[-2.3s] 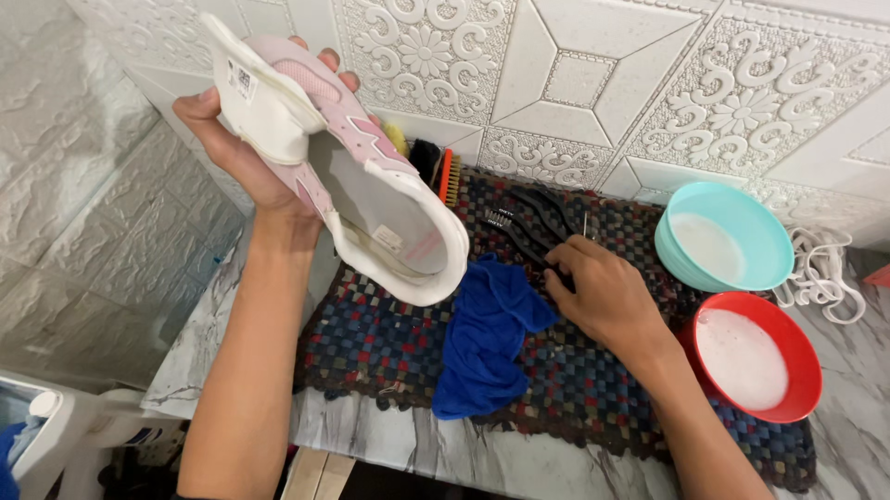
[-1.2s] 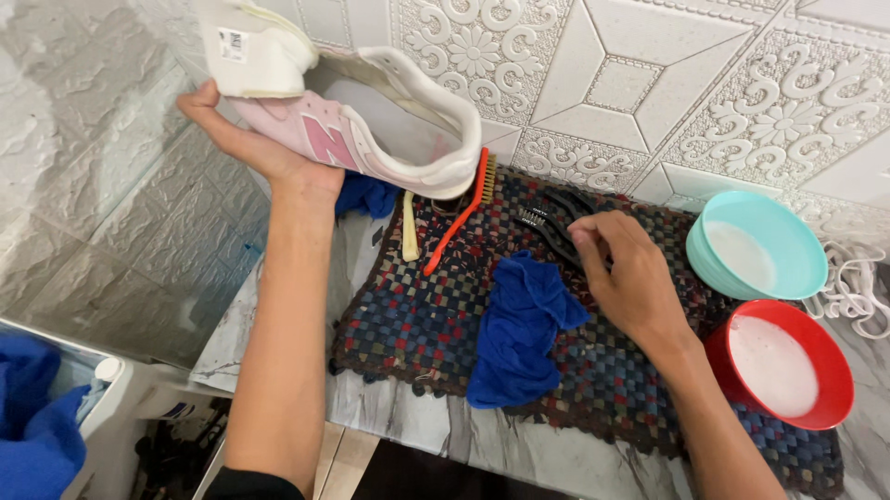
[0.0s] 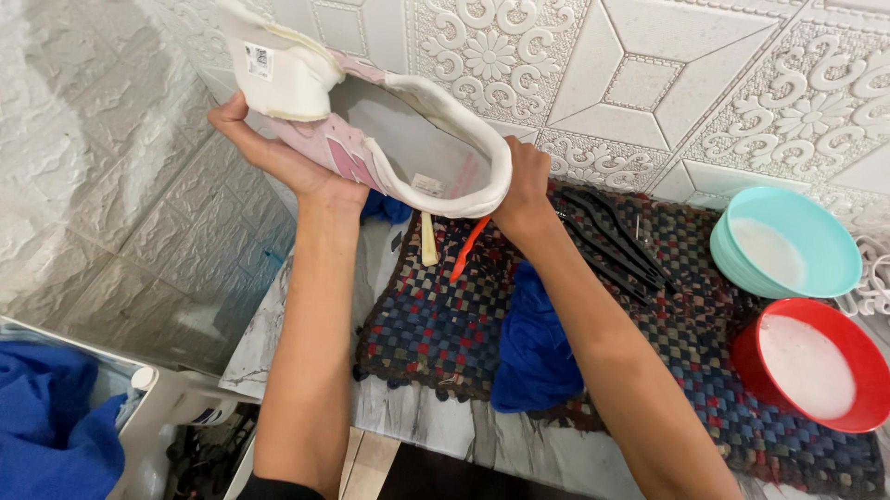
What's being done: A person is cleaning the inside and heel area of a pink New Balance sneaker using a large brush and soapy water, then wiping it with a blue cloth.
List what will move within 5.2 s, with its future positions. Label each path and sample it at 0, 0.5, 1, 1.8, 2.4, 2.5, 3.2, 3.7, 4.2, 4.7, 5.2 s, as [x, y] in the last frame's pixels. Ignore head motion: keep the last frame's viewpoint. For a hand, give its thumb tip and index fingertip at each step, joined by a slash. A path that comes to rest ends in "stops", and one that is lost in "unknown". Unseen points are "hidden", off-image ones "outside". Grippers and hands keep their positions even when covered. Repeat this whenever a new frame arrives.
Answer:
pink New Balance sneaker: [369, 132] [482, 198] [550, 247] [555, 246] [560, 243] [560, 242] [552, 244] [549, 241] [542, 236] stops
wooden brush with black bristles: hidden [627, 143] outside [869, 254] outside outside [653, 321] [622, 319] [593, 242] [604, 263] [611, 249]
left hand: [240, 102]/[265, 112] [383, 123]/[430, 111] [490, 162]/[507, 165] [495, 160]/[513, 178] [501, 162]/[520, 178] [500, 162]/[514, 181] [496, 161]/[507, 175] [494, 158]/[513, 170] [492, 158]/[508, 169] [493, 158]/[509, 166] [493, 158]/[508, 174]
right hand: [483, 176]/[495, 184] [630, 143]/[629, 115] [872, 234]/[870, 212] [857, 268]/[812, 235] outside/[871, 343] outside [639, 368]/[657, 318] [600, 349]/[601, 292] [584, 290]/[577, 232] [591, 320]/[610, 266] [599, 296]/[615, 275]

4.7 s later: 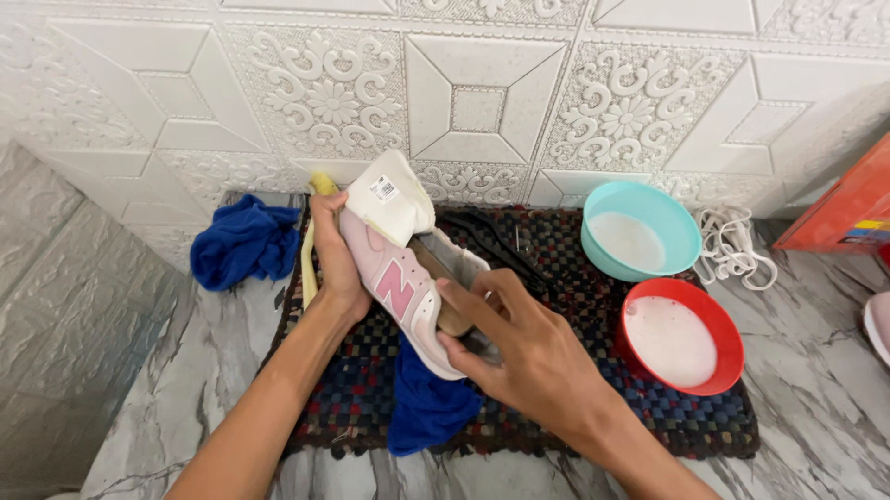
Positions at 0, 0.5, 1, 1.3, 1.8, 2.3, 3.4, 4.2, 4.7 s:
pink New Balance sneaker: [406, 267] [408, 266] [409, 268] [411, 268] [418, 271] [416, 272] [417, 273] stops
wooden brush with black bristles: [445, 287] [446, 273] [442, 273] [444, 275] [458, 321] [439, 278] [502, 296] [657, 223] [742, 300]
left hand: [339, 201]/[361, 206] [339, 201]/[361, 214] [341, 201]/[364, 213] [341, 200]/[359, 212] [343, 196]/[380, 184] [348, 206]/[382, 179] [343, 205]/[375, 186] stops
right hand: [447, 344]/[446, 290] [447, 321]/[452, 298] [451, 321]/[449, 290] [450, 319]/[444, 288] [467, 359]/[452, 325] [445, 322]/[430, 279] [527, 307]/[504, 265] [661, 240]/[649, 220] [767, 314]/[751, 292]

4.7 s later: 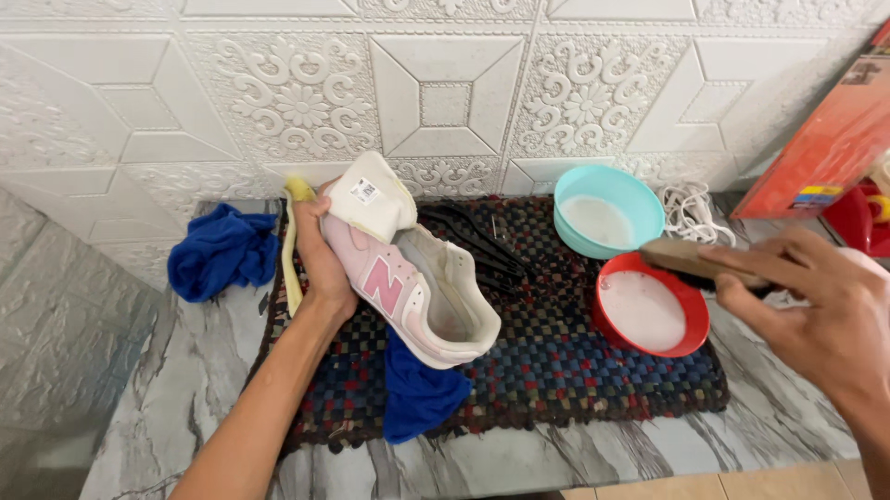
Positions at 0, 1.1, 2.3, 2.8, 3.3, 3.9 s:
wooden brush with black bristles: [702, 265] [471, 307] [426, 269] [432, 271] [437, 290] [448, 315]
left hand: [322, 209]/[351, 184] [327, 210]/[360, 189] [327, 199]/[361, 189] [334, 203]/[359, 189] [336, 204]/[373, 184] [333, 206]/[367, 187]
right hand: [724, 276]/[709, 256] [475, 339]/[462, 304] [435, 302]/[399, 251] [436, 313]/[407, 258] [438, 315]/[408, 285] [444, 357]/[426, 323]

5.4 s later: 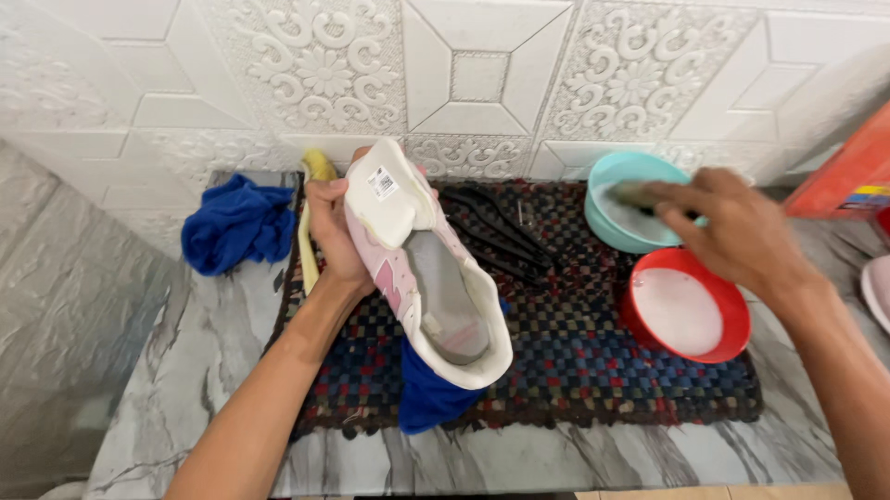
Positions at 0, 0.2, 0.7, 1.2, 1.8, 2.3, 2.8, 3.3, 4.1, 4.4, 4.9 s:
wooden brush with black bristles: [654, 200] [680, 205] [705, 323] [724, 301] [492, 334] [501, 339] [487, 317] [488, 304] [498, 318] [490, 334] [513, 349]
left hand: [345, 190]/[388, 186] [342, 189]/[398, 162] [356, 181]/[395, 157] [356, 182]/[398, 156] [355, 184]/[393, 158] [364, 181]/[400, 164] [362, 182]/[393, 164] [359, 181]/[396, 162] [368, 189]/[407, 163] [356, 183]/[396, 166] [372, 189]/[406, 165]
right hand: [667, 217]/[644, 194] [698, 223]/[683, 194] [718, 344]/[694, 308] [747, 316]/[728, 283] [471, 361]/[460, 330] [495, 370]/[482, 338] [475, 345]/[459, 313] [477, 340]/[465, 305] [483, 359]/[495, 346] [478, 367]/[453, 326] [504, 379]/[478, 351]

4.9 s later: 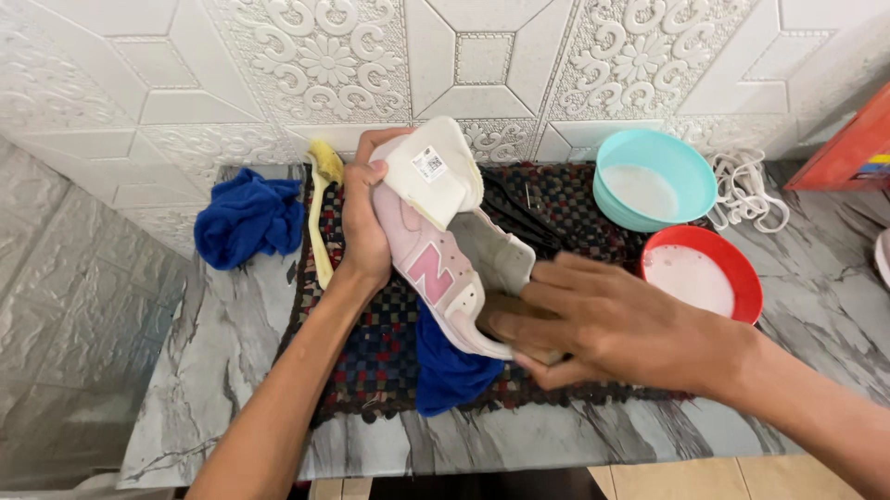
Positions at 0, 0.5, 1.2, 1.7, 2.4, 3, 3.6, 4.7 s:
wooden brush with black bristles: [526, 328] [523, 342] [674, 168] [780, 170] [772, 270] [524, 342] [490, 255] [554, 287]
right hand: [517, 357]/[491, 331] [502, 372]/[516, 348] [677, 186]/[654, 163] [799, 182]/[781, 153] [791, 300]/[782, 260] [514, 371]/[502, 350] [488, 297]/[482, 252] [575, 333]/[545, 270]

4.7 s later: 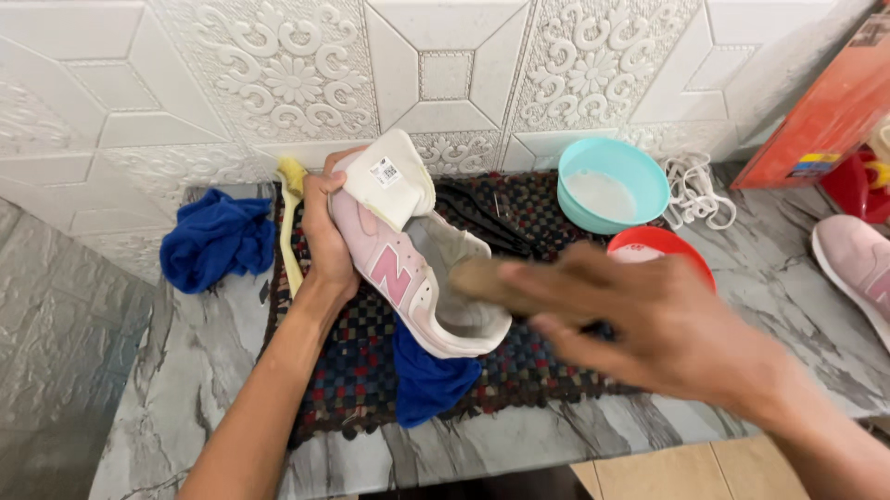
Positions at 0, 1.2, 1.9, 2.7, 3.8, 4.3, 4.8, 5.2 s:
wooden brush with black bristles: [521, 290] [716, 251] [660, 280] [466, 249] [638, 170] [651, 185] [735, 249] [562, 314]
left hand: [336, 183]/[372, 163] [341, 174]/[407, 183] [334, 171]/[412, 163] [351, 161]/[402, 152] [341, 176]/[384, 163] [340, 175]/[382, 173] [338, 176]/[375, 173] [344, 173]/[387, 163]
right hand: [544, 333]/[512, 275] [738, 265]/[716, 236] [689, 318]/[671, 268] [476, 299]/[442, 233] [650, 187]/[631, 155] [662, 198]/[641, 175] [757, 261]/[734, 232] [583, 353]/[542, 321]

